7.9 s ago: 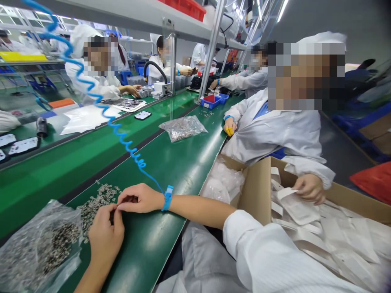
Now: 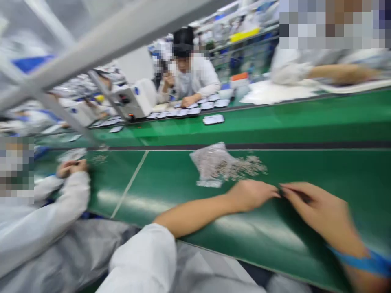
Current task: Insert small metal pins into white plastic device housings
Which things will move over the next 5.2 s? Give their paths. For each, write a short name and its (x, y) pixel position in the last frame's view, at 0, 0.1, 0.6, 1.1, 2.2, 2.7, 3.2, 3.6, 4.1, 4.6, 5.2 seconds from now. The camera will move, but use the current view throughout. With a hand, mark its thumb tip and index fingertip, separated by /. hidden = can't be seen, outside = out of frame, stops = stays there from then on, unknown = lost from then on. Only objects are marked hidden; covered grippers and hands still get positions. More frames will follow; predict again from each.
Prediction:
white plastic device housing: hidden hidden hidden hidden hidden outside (366, 210) (277, 205) (280, 208) (282, 210) (284, 213)
left hand: (276, 199)/(273, 195) (279, 198)/(272, 196) (275, 191)/(273, 187) (275, 193)/(274, 192) (271, 188)/(274, 190) (267, 185)/(274, 189) (283, 206)/(288, 195) (304, 260)/(319, 259) (307, 266)/(325, 257) (308, 262)/(328, 262) (310, 265)/(325, 258)
right hand: (280, 190)/(276, 187) (285, 190)/(278, 189) (280, 182)/(277, 184) (280, 182)/(279, 183) (290, 180)/(288, 181) outside outside/(388, 218) (293, 211)/(288, 209) (308, 215)/(309, 217) (298, 211)/(310, 214) (310, 212)/(308, 216)

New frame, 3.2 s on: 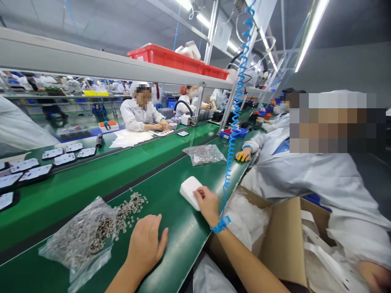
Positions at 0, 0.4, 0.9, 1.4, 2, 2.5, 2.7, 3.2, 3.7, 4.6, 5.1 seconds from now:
white plastic device housing: (193, 192) (164, 226) (166, 226) stops
left hand: (164, 227)/(162, 215) (188, 255)/(190, 245) (192, 257)/(192, 239) (190, 253)/(193, 241) (191, 255)/(192, 240) stops
right hand: (195, 190)/(195, 192) (169, 225)/(168, 225) (177, 218)/(178, 220) (174, 219)/(178, 216) (177, 216)/(177, 219) (178, 217)/(180, 221) (179, 217)/(180, 221) (178, 216)/(181, 220) (177, 217)/(180, 219) (178, 216)/(182, 221) (178, 220)/(179, 224)

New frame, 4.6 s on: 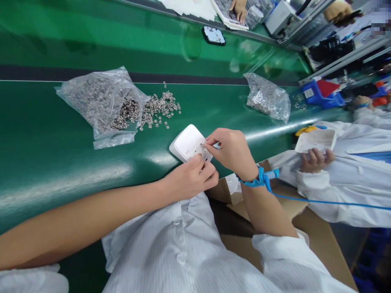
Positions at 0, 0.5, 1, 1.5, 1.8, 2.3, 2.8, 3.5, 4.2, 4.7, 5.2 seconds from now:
white plastic device housing: (191, 146) (189, 147) (190, 147) (188, 146) (190, 145) (193, 144) (188, 143) (187, 143) (186, 142) stops
left hand: (206, 176)/(213, 169) (205, 176)/(212, 167) (206, 176)/(211, 168) (204, 170)/(208, 165) (203, 158)/(207, 145) (213, 159)/(218, 151) (201, 171)/(201, 154) stops
right hand: (207, 143)/(209, 149) (206, 146)/(204, 149) (204, 148)/(203, 140) (199, 144)/(199, 136) (218, 156)/(218, 149) (214, 167)/(206, 165) (205, 143)/(205, 145) (205, 144)/(205, 144) (207, 151)/(200, 145) (206, 150)/(198, 145) (204, 150)/(196, 147)

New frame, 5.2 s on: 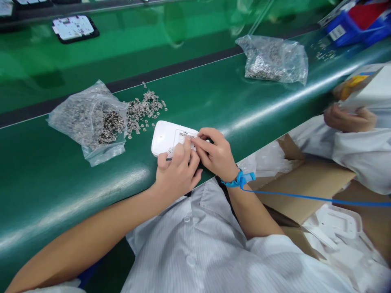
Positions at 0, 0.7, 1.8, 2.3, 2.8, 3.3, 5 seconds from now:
white plastic device housing: (175, 140) (175, 142) (163, 151) (70, 183) outside stops
left hand: (199, 167)/(195, 152) (197, 168)/(198, 155) (181, 179)/(177, 168) unknown
right hand: (198, 145)/(188, 143) (195, 145)/(194, 129) (197, 131)/(197, 129) (190, 133)/(190, 132) (165, 115)/(162, 109) (167, 108)/(166, 111) (173, 101)/(173, 104)

